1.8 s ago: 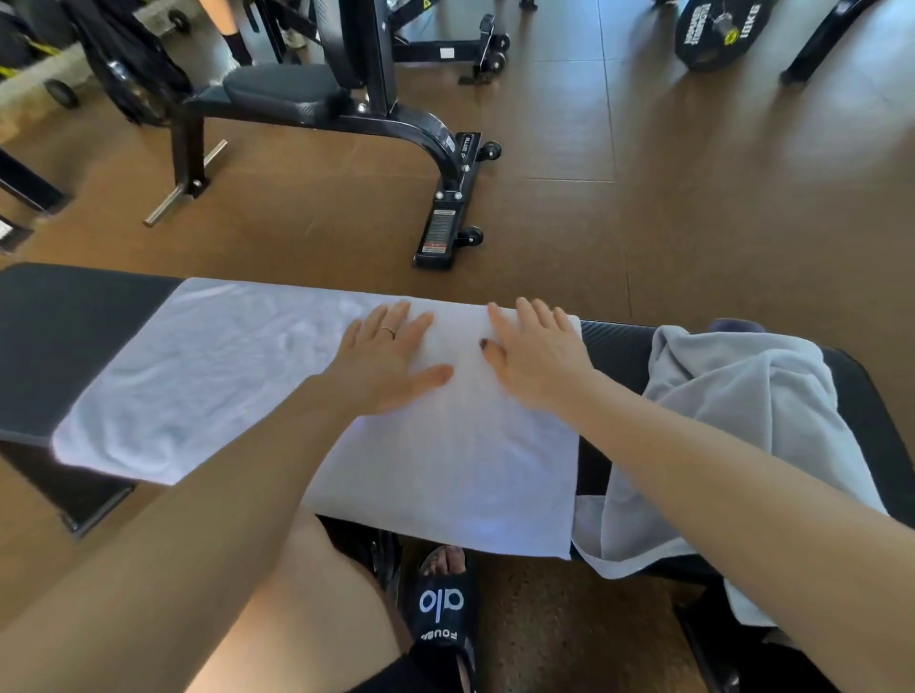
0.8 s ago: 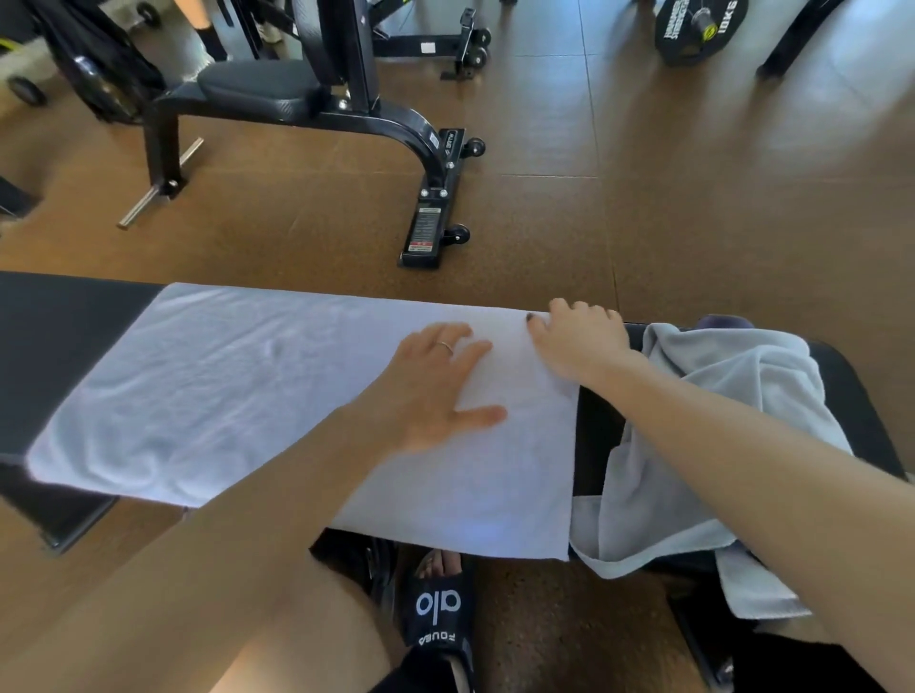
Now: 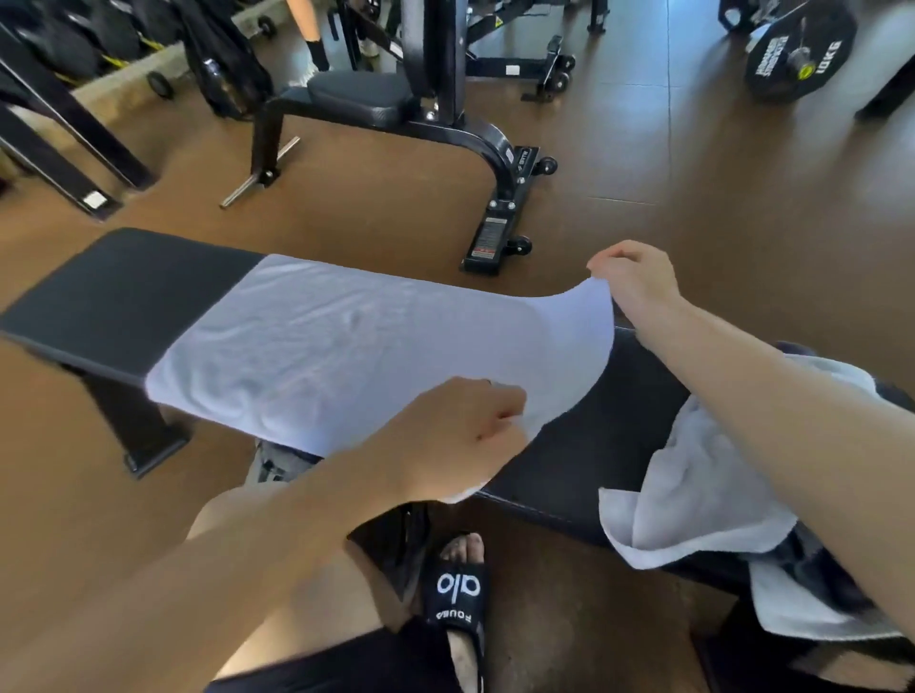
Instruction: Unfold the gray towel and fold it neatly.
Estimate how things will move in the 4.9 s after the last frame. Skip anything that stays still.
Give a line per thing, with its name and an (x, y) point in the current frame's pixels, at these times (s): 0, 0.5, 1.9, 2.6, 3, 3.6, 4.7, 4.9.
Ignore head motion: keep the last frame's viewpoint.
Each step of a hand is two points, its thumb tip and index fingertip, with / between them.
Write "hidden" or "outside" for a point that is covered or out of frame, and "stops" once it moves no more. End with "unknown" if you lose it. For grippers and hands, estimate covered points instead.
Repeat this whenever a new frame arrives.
white towel: (379, 357) (319, 347) (265, 307) (415, 260) (451, 260) (473, 264) (513, 115) (503, 240)
left hand: (515, 419)/(488, 433) (188, 354)/(160, 377) (108, 309)/(111, 307) (205, 193)/(229, 183) (259, 168)/(287, 158) (295, 177)/(298, 167) (330, 47)/(335, 34) (341, 279)/(353, 274)
right hand: (599, 271)/(586, 264) (359, 190)/(359, 182) (322, 172)/(318, 165) (566, 133)/(571, 124) (631, 137)/(643, 130) (664, 128)/(655, 142) (734, 27)/(704, 28) (637, 300)/(615, 300)

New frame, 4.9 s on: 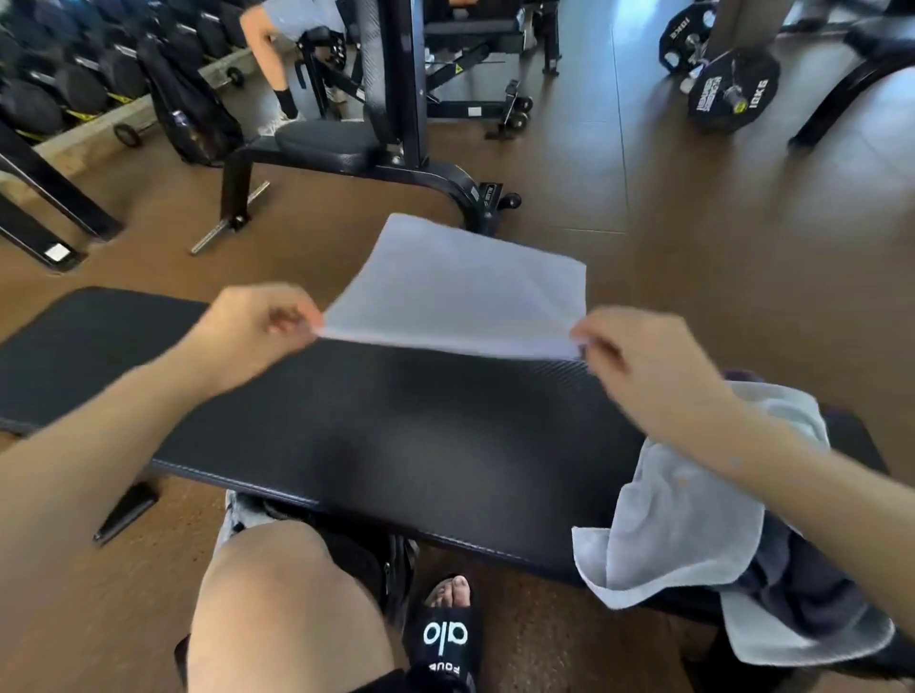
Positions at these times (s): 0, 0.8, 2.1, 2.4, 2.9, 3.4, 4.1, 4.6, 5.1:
white towel: (465, 293) (443, 431) (445, 440) (449, 440) (443, 424) (444, 424) (467, 438) (433, 427) (409, 432)
left hand: (310, 336)/(321, 330) (279, 489)/(278, 498) (400, 353)/(395, 325) (395, 354)/(389, 326) (567, 575)/(545, 514) (541, 564)/(541, 544) (574, 565)/(557, 565) (418, 493)/(404, 513) (313, 492)/(306, 513)
right hand: (593, 345)/(573, 345) (560, 612)/(539, 576) (499, 372)/(507, 346) (543, 343)/(554, 367) (548, 355)/(558, 338) (557, 345)/(559, 353) (591, 333)/(582, 331) (539, 301)/(525, 302) (416, 314)/(421, 320)

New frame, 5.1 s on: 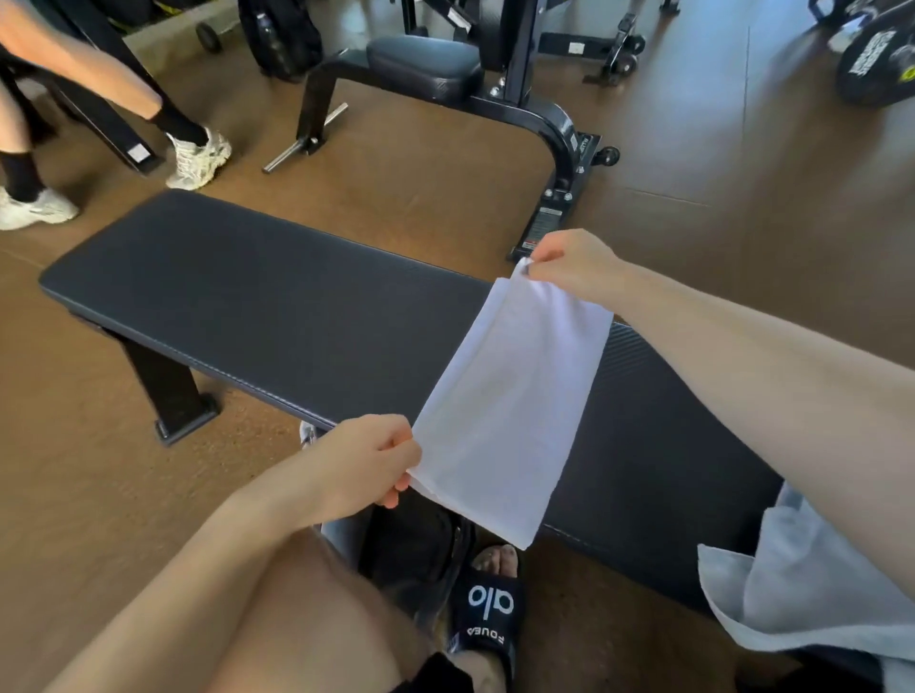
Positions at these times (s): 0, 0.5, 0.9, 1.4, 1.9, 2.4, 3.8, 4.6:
white towel: (512, 400) (499, 405) (499, 404) (501, 401) (501, 400) (505, 403) (487, 416) (491, 409)
left hand: (409, 448)/(402, 469) (385, 447)/(370, 461) (406, 438)/(374, 456) (401, 431)/(392, 433) (399, 434)/(414, 420) (390, 437)/(405, 441) (408, 422)/(390, 409) (478, 355)/(480, 331)
right hand: (528, 268)/(533, 276) (517, 270)/(523, 281) (522, 281)/(489, 273) (526, 278)/(503, 286) (533, 268)/(520, 276) (528, 271)/(521, 274) (481, 301)/(474, 280) (526, 323)/(538, 287)

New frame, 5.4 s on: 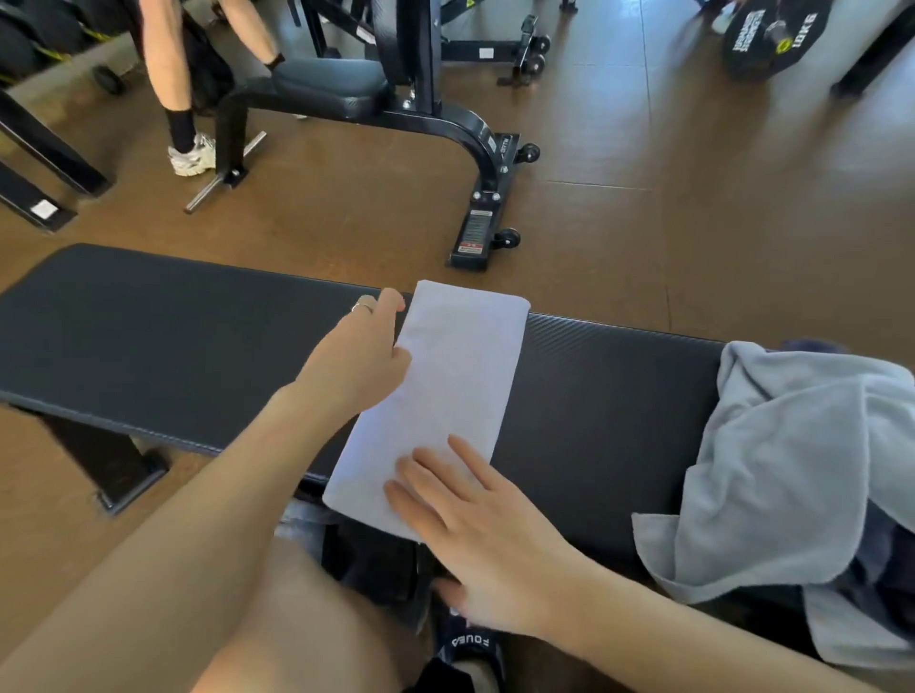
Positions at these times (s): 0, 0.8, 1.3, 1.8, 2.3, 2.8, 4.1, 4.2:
white towel: (436, 400) (483, 411) (484, 398) (478, 384) (470, 382) (475, 376) (478, 396) (479, 396)
left hand: (393, 343)/(397, 306) (445, 579)/(441, 494) (459, 482)/(440, 497) (437, 412)/(405, 444) (440, 414)/(420, 394) (483, 472)/(476, 425) (468, 456)/(459, 427) (480, 473)/(461, 426)
right hand: (446, 579)/(407, 483) (559, 516)/(524, 476) (547, 434)/(546, 435) (541, 383)/(545, 382) (530, 409)/(528, 388) (549, 446)/(521, 403) (537, 405)/(528, 389) (547, 425)/(527, 393)

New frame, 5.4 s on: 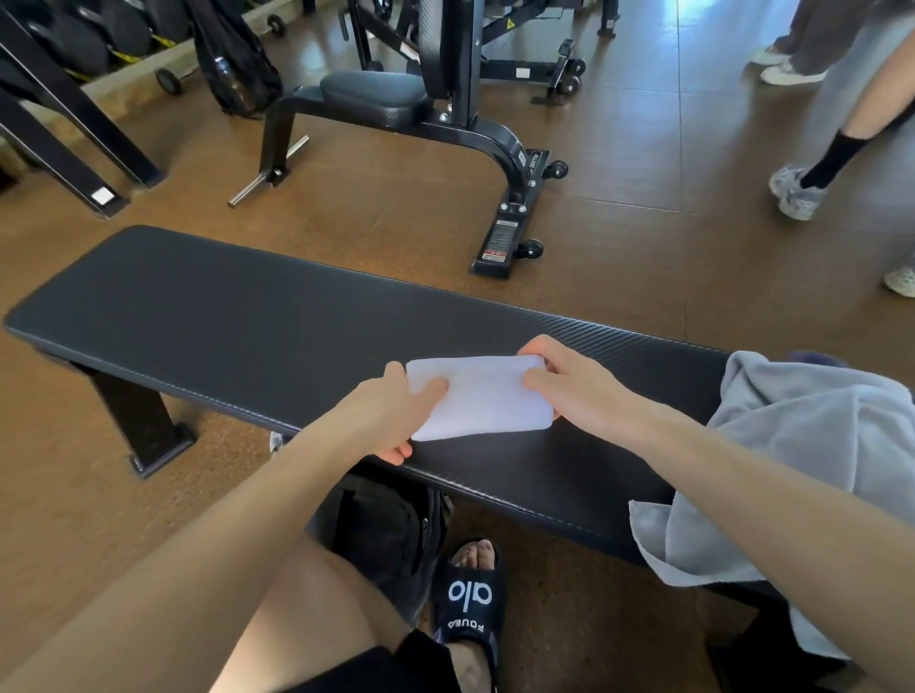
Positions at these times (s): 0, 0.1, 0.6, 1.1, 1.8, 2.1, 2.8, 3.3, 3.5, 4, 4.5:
white towel: (479, 396) (476, 401) (453, 405) (398, 396) (299, 450) (271, 530) hidden hidden hidden hidden hidden
gray towel: (815, 436) (815, 436) (815, 436) (815, 436) (815, 436) (815, 436) (815, 436) (815, 436) (816, 519) (827, 480) (836, 430)
gray and black backpack: (386, 529) (386, 529) (386, 529) (386, 529) (315, 584) (304, 567) (332, 564) (264, 541) stops
left hand: (438, 376)/(405, 378) (439, 375)/(406, 377) (428, 387)/(393, 368) (334, 432)/(313, 433) (276, 599)/(293, 573) (242, 637)/(259, 617) (286, 568)/(307, 542) (548, 440)/(546, 428) (734, 498)/(696, 442) (722, 381)/(719, 389) (814, 376)/(725, 318)
right hand: (529, 372)/(517, 367) (525, 382)/(518, 377) (485, 411)/(462, 361) (398, 404)/(406, 403) (305, 461)/(330, 449) (292, 550)/(311, 527) (304, 533)/(314, 536) (602, 380)/(578, 370) (769, 400)/(745, 385) (780, 488)/(761, 383) (881, 368)/(869, 364)

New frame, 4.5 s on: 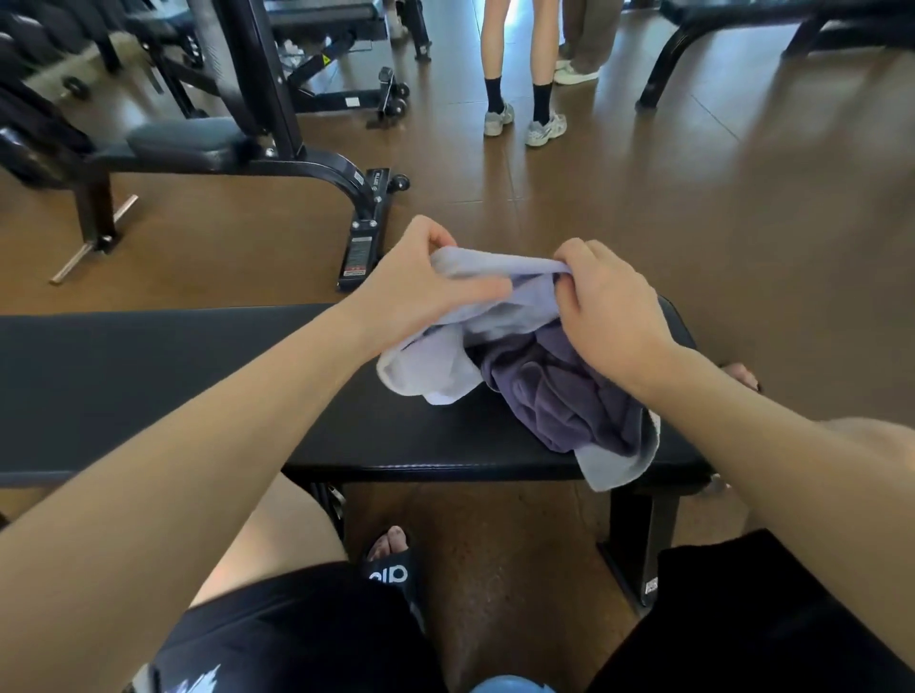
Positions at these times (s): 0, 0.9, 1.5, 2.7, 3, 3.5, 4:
gray towel: (486, 307) (460, 251) (323, 289) (317, 370) (311, 377) (306, 384) (309, 389)
left hand: (506, 283)/(455, 259) (292, 183)/(295, 205) (124, 209)/(138, 238) (3, 457)/(44, 406) outside/(16, 458) outside (6, 466)/outside
right hand: (566, 269)/(564, 270) (585, 185)/(585, 161) (420, 239)/(413, 239) (434, 414)/(411, 371) (430, 424)/(412, 377) (422, 436)/(404, 382) (294, 430)/(281, 392)

